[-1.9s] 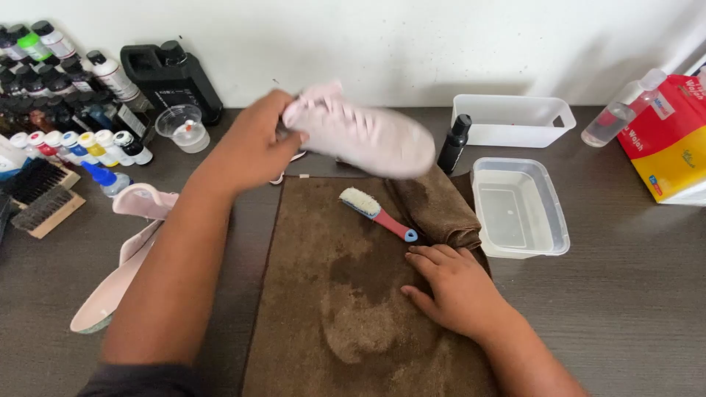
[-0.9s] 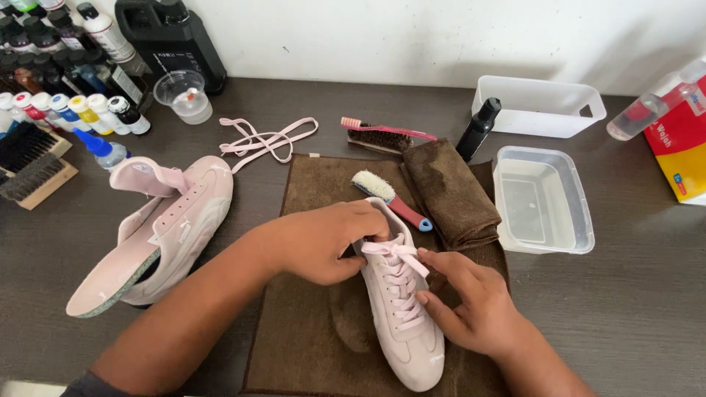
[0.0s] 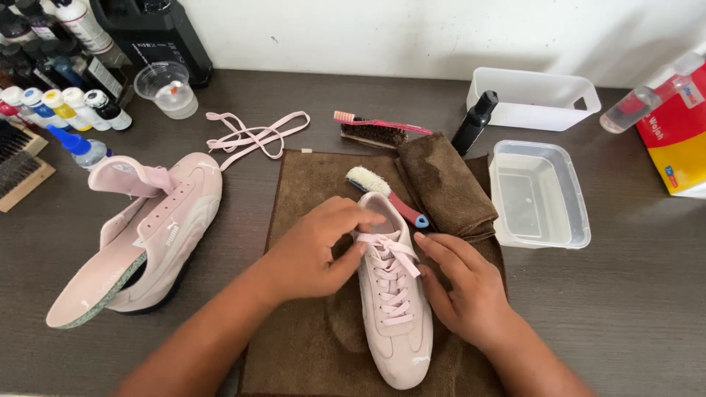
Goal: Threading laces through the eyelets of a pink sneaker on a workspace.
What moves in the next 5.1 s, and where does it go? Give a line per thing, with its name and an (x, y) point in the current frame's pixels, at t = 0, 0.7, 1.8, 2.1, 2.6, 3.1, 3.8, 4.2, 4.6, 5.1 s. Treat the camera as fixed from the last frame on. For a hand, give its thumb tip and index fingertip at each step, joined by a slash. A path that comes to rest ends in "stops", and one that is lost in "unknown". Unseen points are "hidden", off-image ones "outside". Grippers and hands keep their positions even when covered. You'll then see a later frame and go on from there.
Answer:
pink shoelace: (389, 259) (388, 245) (391, 262) (388, 269) (394, 265) (396, 267) (394, 267) (394, 265) (392, 273) (394, 275)
left hand: (359, 246)/(382, 221) (319, 208)/(327, 207) (389, 260)/(369, 247) (390, 256)/(378, 244) (392, 261)/(396, 261) (386, 263)/(388, 259) (356, 243)/(357, 237) (308, 242)/(316, 231) (292, 212)/(297, 213) (380, 273)/(378, 276)
right hand: (423, 267)/(419, 240) (466, 249)/(465, 244) (415, 282)/(413, 243) (401, 271)/(393, 236) (400, 260)/(401, 247) (410, 267)/(412, 269) (458, 264)/(469, 253) (553, 259)/(560, 252) (603, 277)/(599, 262) (407, 288)/(404, 275)

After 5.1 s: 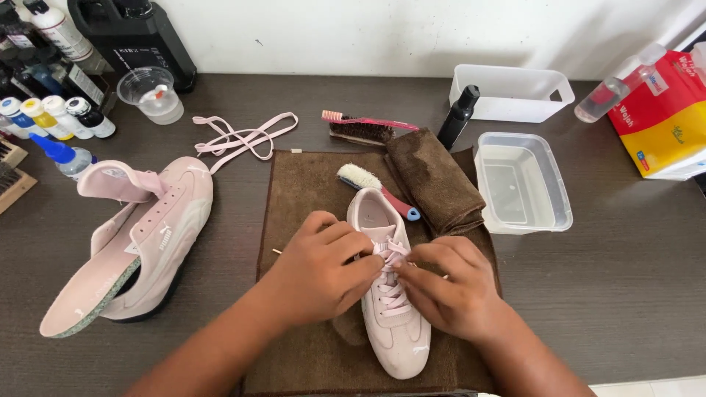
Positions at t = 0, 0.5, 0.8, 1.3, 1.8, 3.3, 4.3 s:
left hand: (376, 264)/(374, 267) (404, 258)/(389, 256) (395, 259)/(391, 264) (389, 275)/(384, 280) (402, 256)/(397, 259) (398, 295)/(387, 308) (385, 255)/(381, 254)
right hand: (402, 277)/(399, 265) (413, 257)/(407, 235) (384, 301)/(398, 231) (388, 294)/(400, 228) (388, 286)/(396, 231) (389, 288)/(395, 227) (381, 289)/(390, 227)

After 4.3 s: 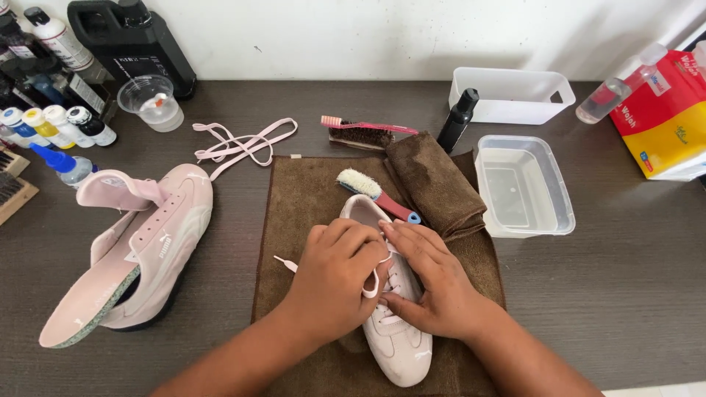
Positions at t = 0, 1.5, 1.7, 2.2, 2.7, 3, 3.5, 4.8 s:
pink shoelace: (377, 281) (407, 273) (410, 281) (397, 275) (398, 286) (390, 286) (381, 281) (375, 283)
left hand: (384, 262)/(380, 261) (412, 292)/(409, 295) (407, 290)/(402, 295) (388, 267)/(393, 251) (379, 264)/(390, 245) (368, 261)/(377, 248) (367, 264)/(360, 264) (365, 257)/(347, 261)
right hand: (380, 295)/(388, 233) (395, 293)/(397, 226) (392, 291)/(391, 236) (414, 257)/(404, 247) (448, 255)/(439, 253) (465, 301)/(424, 276) (394, 321)/(395, 251) (381, 328)/(390, 239)

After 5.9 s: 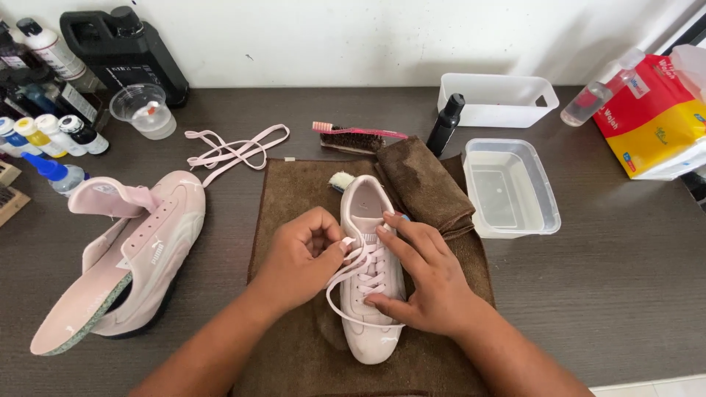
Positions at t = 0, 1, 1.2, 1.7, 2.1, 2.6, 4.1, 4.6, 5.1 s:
pink shoelace: (360, 268) (364, 270) (364, 268) (353, 280) (352, 281) (352, 269) (339, 257) (347, 261) (345, 261)
left hand: (348, 243)/(336, 249) (361, 255)/(340, 256) (351, 251)/(343, 259) (321, 305)/(306, 304) (350, 268)/(326, 272) (334, 241)/(331, 257) (288, 264)/(273, 279) (333, 246)/(324, 253) (310, 267)/(297, 273)
right hand: (366, 298)/(378, 232) (364, 300)/(379, 231) (365, 301)/(380, 232) (365, 314)/(371, 244) (364, 334)/(357, 250) (359, 311)/(353, 235) (357, 282)/(352, 236) (363, 285)/(353, 236) (365, 283)/(353, 237)

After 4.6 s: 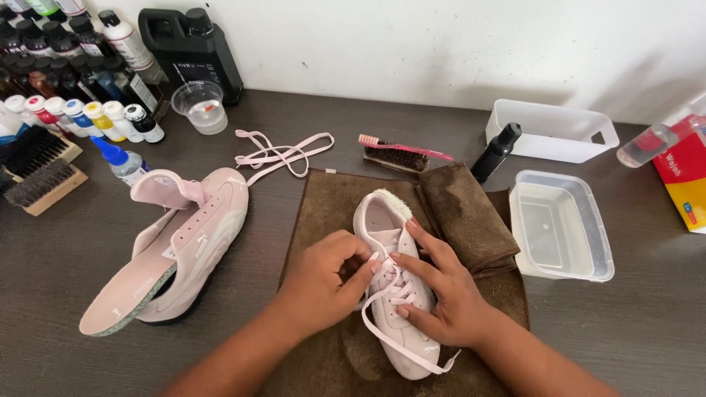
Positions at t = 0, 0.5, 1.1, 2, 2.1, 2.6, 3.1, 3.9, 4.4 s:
pink shoelace: (386, 282) (384, 282) (392, 283) stops
left hand: (374, 265)/(363, 270) (347, 282)/(336, 287) (384, 281)/(373, 277) (375, 288)/(395, 280) (375, 265)/(387, 261) (389, 264)/(379, 270) (382, 273)/(383, 273) (372, 269)/(388, 265) (374, 281)/(380, 277)
right hand: (399, 308)/(394, 257) (401, 307)/(395, 258) (407, 308)/(400, 257) (421, 296)/(424, 253) (419, 290)/(415, 248) (405, 315)/(408, 249) (399, 313)/(400, 251) (401, 311)/(405, 245) (401, 313)/(405, 245)

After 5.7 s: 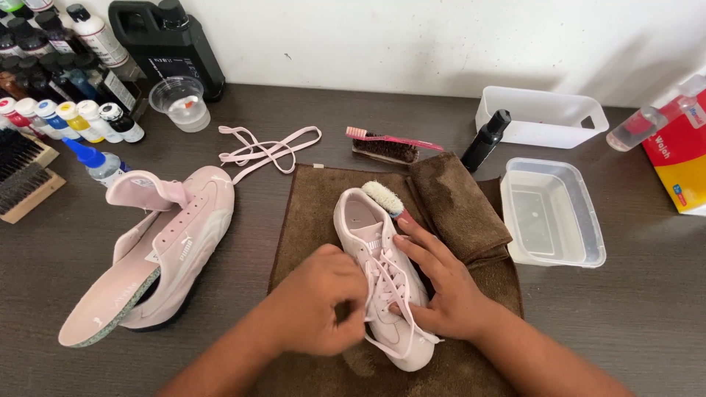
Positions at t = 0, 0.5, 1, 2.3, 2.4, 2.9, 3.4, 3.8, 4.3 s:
left hand: (359, 312)/(348, 314) (366, 278)/(353, 282) (339, 340)/(332, 334) (373, 273)/(358, 276) (370, 274)/(357, 279) (352, 307)/(338, 311) (365, 269)/(352, 278) (345, 288)/(328, 289) (403, 259)/(382, 253)

